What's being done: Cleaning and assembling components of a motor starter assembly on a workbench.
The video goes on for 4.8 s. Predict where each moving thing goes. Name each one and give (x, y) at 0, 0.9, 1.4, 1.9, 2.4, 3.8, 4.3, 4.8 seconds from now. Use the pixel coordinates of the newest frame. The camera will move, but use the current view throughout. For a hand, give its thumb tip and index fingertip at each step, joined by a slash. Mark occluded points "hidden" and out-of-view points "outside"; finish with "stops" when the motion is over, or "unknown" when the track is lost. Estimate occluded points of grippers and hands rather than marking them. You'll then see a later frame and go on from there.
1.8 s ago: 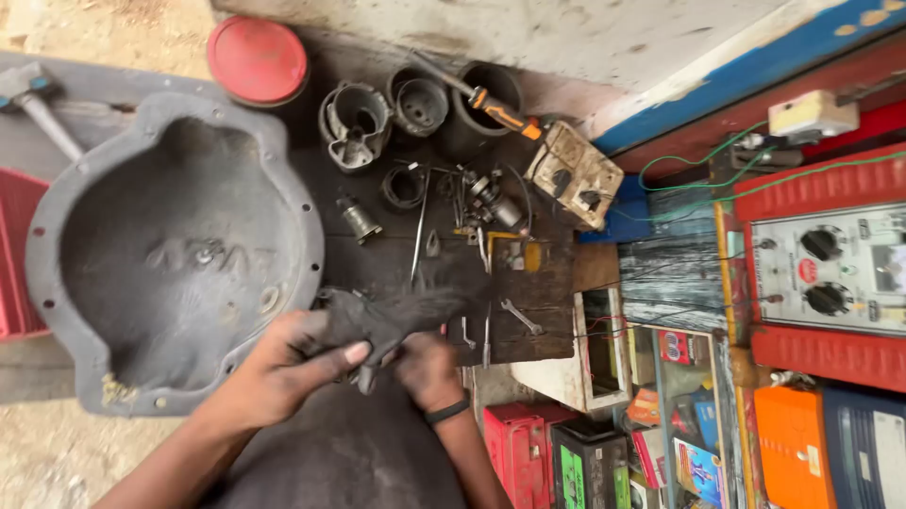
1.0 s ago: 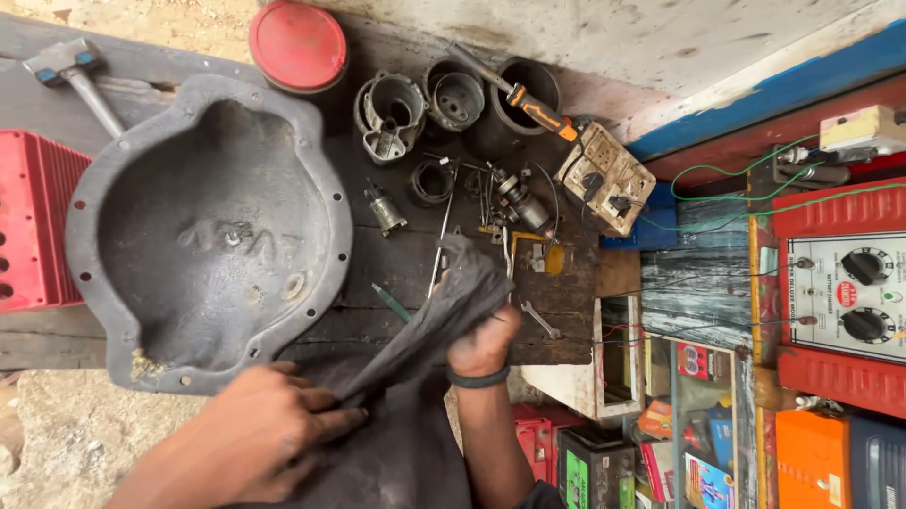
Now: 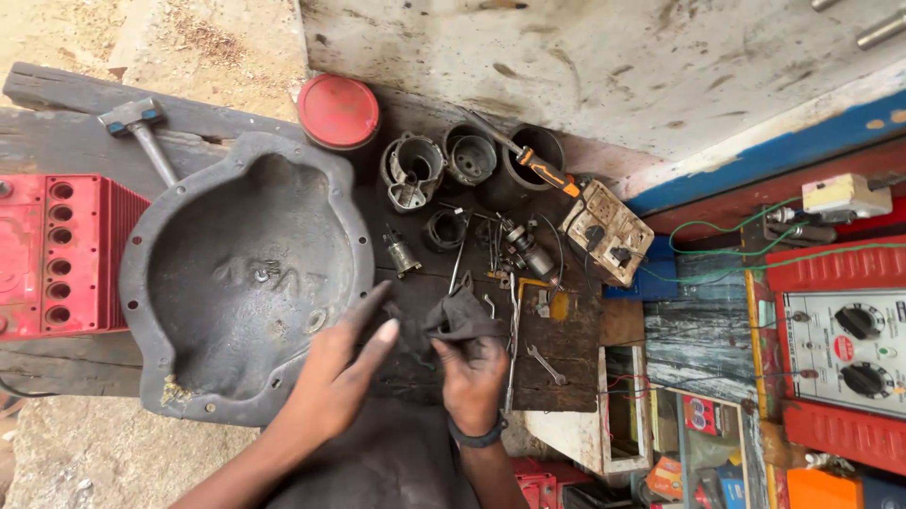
dark grey cleaning rag: (460, 318) (402, 315) (413, 315) (414, 323) (428, 302) (444, 297) (506, 277) (534, 225)
large metal coil spring: hidden hidden hidden (417, 312) (430, 294) hidden hidden hidden
small metal coil spring: (272, 267) (272, 266) (321, 297) hidden hidden hidden hidden hidden
left hand: (390, 328)/(380, 284) (275, 262)/(248, 258) (357, 303)/(352, 287) (418, 327)/(411, 300) (427, 307)/(417, 266) (443, 324)/(427, 273) (487, 292)/(427, 197) (533, 283)/(499, 203)
right hand: (435, 337)/(449, 323) (440, 316)/(422, 314) (447, 308)/(427, 291) (451, 312)/(429, 294) (466, 300)/(438, 272) (485, 294)/(450, 284) (539, 355)/(536, 264) (589, 284)/(534, 207)

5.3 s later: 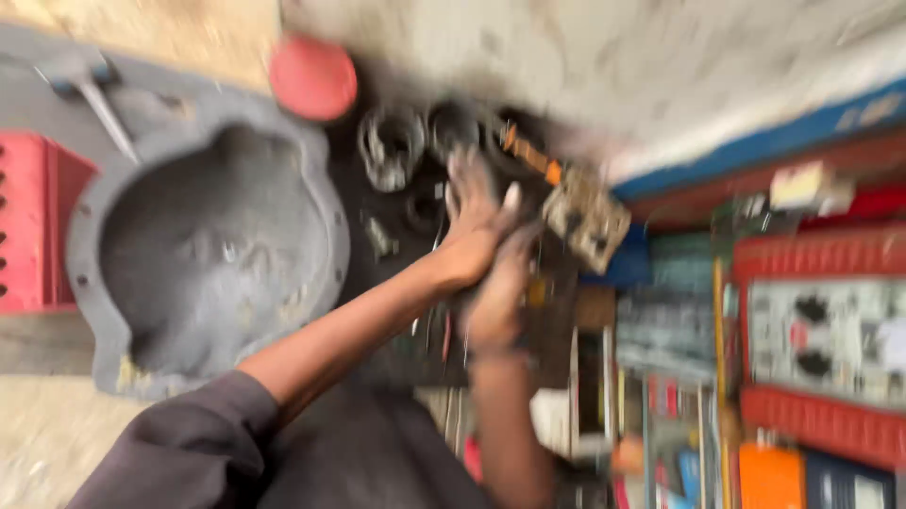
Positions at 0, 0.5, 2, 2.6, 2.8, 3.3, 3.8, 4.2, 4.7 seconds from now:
dark grey cleaning rag: (503, 226) (483, 253) (495, 273) (427, 287) (436, 303) (438, 302) (439, 311) (427, 314) (415, 327)
large metal coil spring: hidden hidden hidden hidden hidden (435, 293) (418, 294) (398, 285) hidden
left hand: (525, 202)/(485, 154) (476, 212)/(456, 178) (494, 266)/(503, 236) (407, 247)/(437, 205) (411, 268)/(457, 270) (439, 316)/(435, 254) (414, 322)/(465, 263) (397, 314)/(447, 256) (397, 302)/(432, 262)
right hand: (516, 240)/(491, 191) (533, 247)/(495, 208) (557, 251)/(486, 236) (520, 266)/(477, 213) (548, 268)/(513, 234) (455, 307)/(456, 286) (444, 354)/(444, 325) (458, 363)/(463, 337) (464, 339)/(459, 338)

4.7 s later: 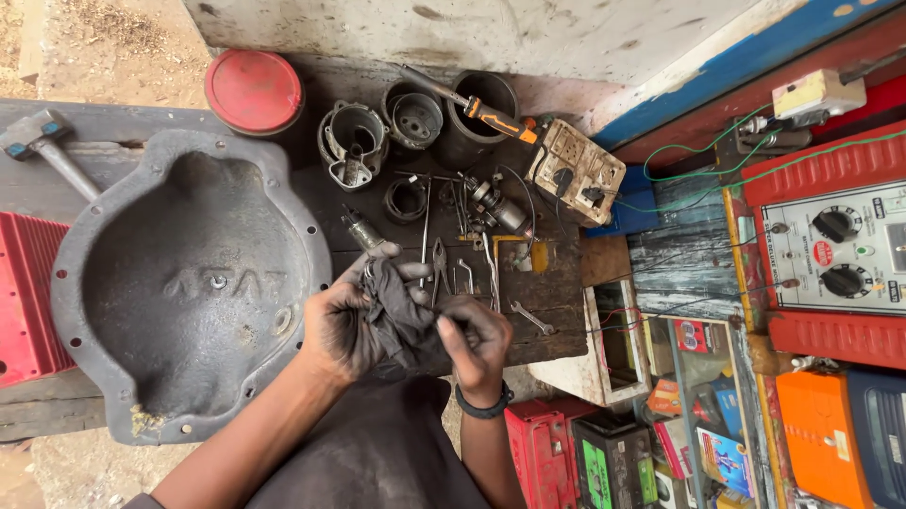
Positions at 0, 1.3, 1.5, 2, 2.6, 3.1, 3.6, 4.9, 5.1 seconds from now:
dark grey cleaning rag: (396, 318) (342, 293) (358, 294) (393, 317) (387, 293) (390, 298) (366, 309) stops
left hand: (366, 301)/(397, 250) (324, 270)/(325, 246) (339, 272)/(342, 249) (376, 295)/(393, 283) (353, 284)/(362, 263) (376, 328)/(378, 304) (394, 369)/(402, 356) (403, 328)/(409, 309) (412, 331)/(425, 317)
right hand: (446, 324)/(443, 322) (455, 317)/(450, 303) (455, 330)/(453, 311) (533, 376)/(546, 355) (533, 355)/(541, 348) (548, 384)/(554, 362) (538, 386)/(546, 383) (460, 439)/(462, 442) (453, 436)/(473, 428)

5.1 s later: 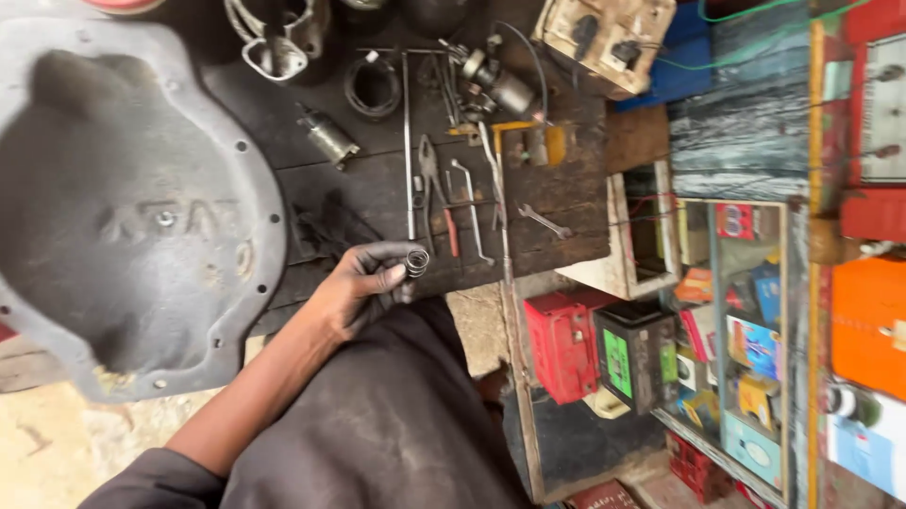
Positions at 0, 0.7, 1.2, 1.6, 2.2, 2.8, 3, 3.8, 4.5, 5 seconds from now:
large metal coil spring: (416, 262) (419, 305) (451, 307) (455, 349) (437, 367) (446, 365) (439, 377) (467, 341) (468, 284) (446, 275)
left hand: (404, 270)/(420, 250) (401, 317)/(402, 262) (398, 353)/(418, 283) (402, 413)/(417, 268) (374, 388)/(425, 294) (379, 433)/(396, 272) (353, 427)/(423, 303) (418, 374)/(425, 342) (368, 314)/(355, 305) (358, 275)/(346, 271)
right hand: (475, 349)/(497, 340) (396, 328)/(404, 284) (427, 312)/(426, 297) (434, 366)/(485, 269) (427, 398)/(488, 299) (422, 388)/(420, 353) (409, 392)/(419, 356) (447, 367)/(505, 297) (456, 295)/(465, 271) (440, 283)/(437, 260)

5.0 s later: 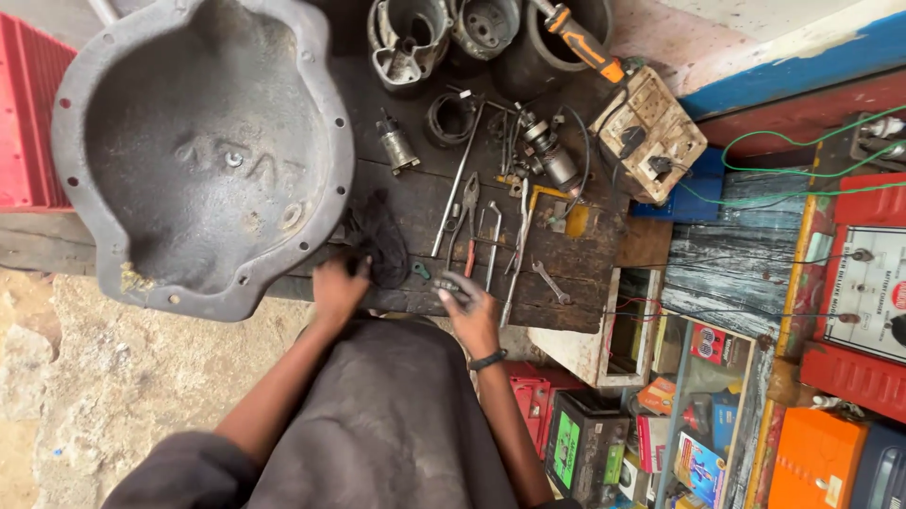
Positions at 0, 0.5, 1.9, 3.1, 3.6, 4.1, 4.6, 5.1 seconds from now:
dark grey cleaning rag: (375, 240) (360, 261) (438, 250) (425, 277) (450, 273) (432, 263) (421, 254) (378, 272)
large metal coil spring: (450, 287) (413, 266) (491, 291) (510, 332) (501, 322) (491, 315) (501, 311) (520, 269)
left hand: (370, 261)/(359, 255) (361, 270)/(355, 246) (450, 309)/(443, 261) (484, 387)/(489, 330) (460, 328)/(455, 264) (476, 350)/(438, 267) (445, 330)/(406, 230) (408, 307)/(368, 297)
right hand: (442, 292)/(446, 272) (412, 276)/(413, 252) (486, 306)/(493, 273) (520, 330)/(490, 356) (490, 353)/(496, 307) (500, 295)/(492, 325) (526, 307)/(495, 289) (510, 268)/(511, 248)

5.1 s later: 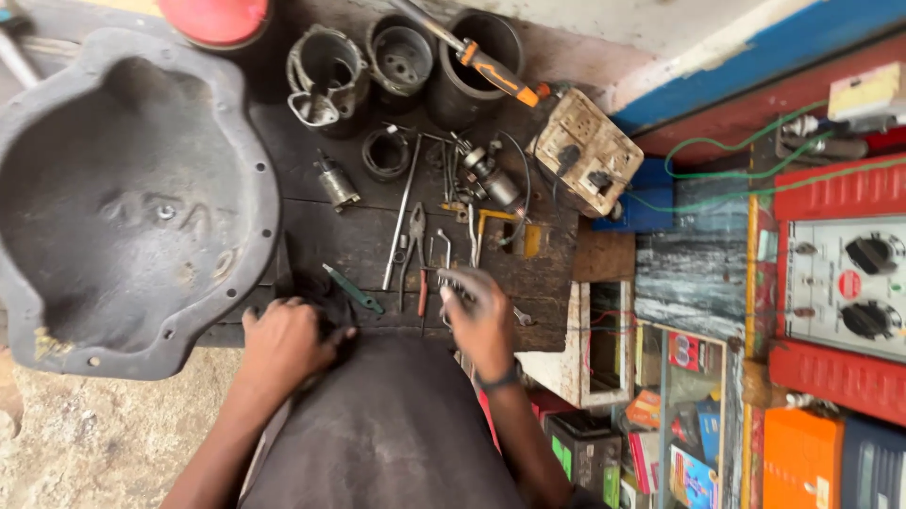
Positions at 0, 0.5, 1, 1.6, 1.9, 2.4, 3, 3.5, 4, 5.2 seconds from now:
dark grey cleaning rag: (319, 304) (328, 308) (309, 334) (330, 287) (359, 281) (350, 284) (375, 276) (404, 268) (374, 265) (357, 305)
large metal coil spring: (456, 287) (470, 185) stops
small metal coil spring: (403, 242) (403, 242) (428, 234) (404, 253) (387, 275) (406, 287) hidden hidden hidden (432, 325)
left hand: (350, 337)/(310, 331) (330, 327)/(316, 298) (279, 351)/(303, 292) (329, 294)/(342, 277) (363, 304)/(375, 291) (377, 334)/(397, 287) (378, 274)/(388, 280) (393, 277)/(400, 265) (395, 297)/(404, 281) (373, 336)/(396, 308)
right hand: (446, 287)/(445, 266) (468, 190)/(471, 172) (425, 238)/(426, 228) (399, 272)/(404, 252) (381, 291)/(395, 262) (399, 298)/(397, 283) (399, 312)/(394, 286) (428, 267)/(433, 255) (408, 302)/(411, 263) (422, 340)/(423, 300)

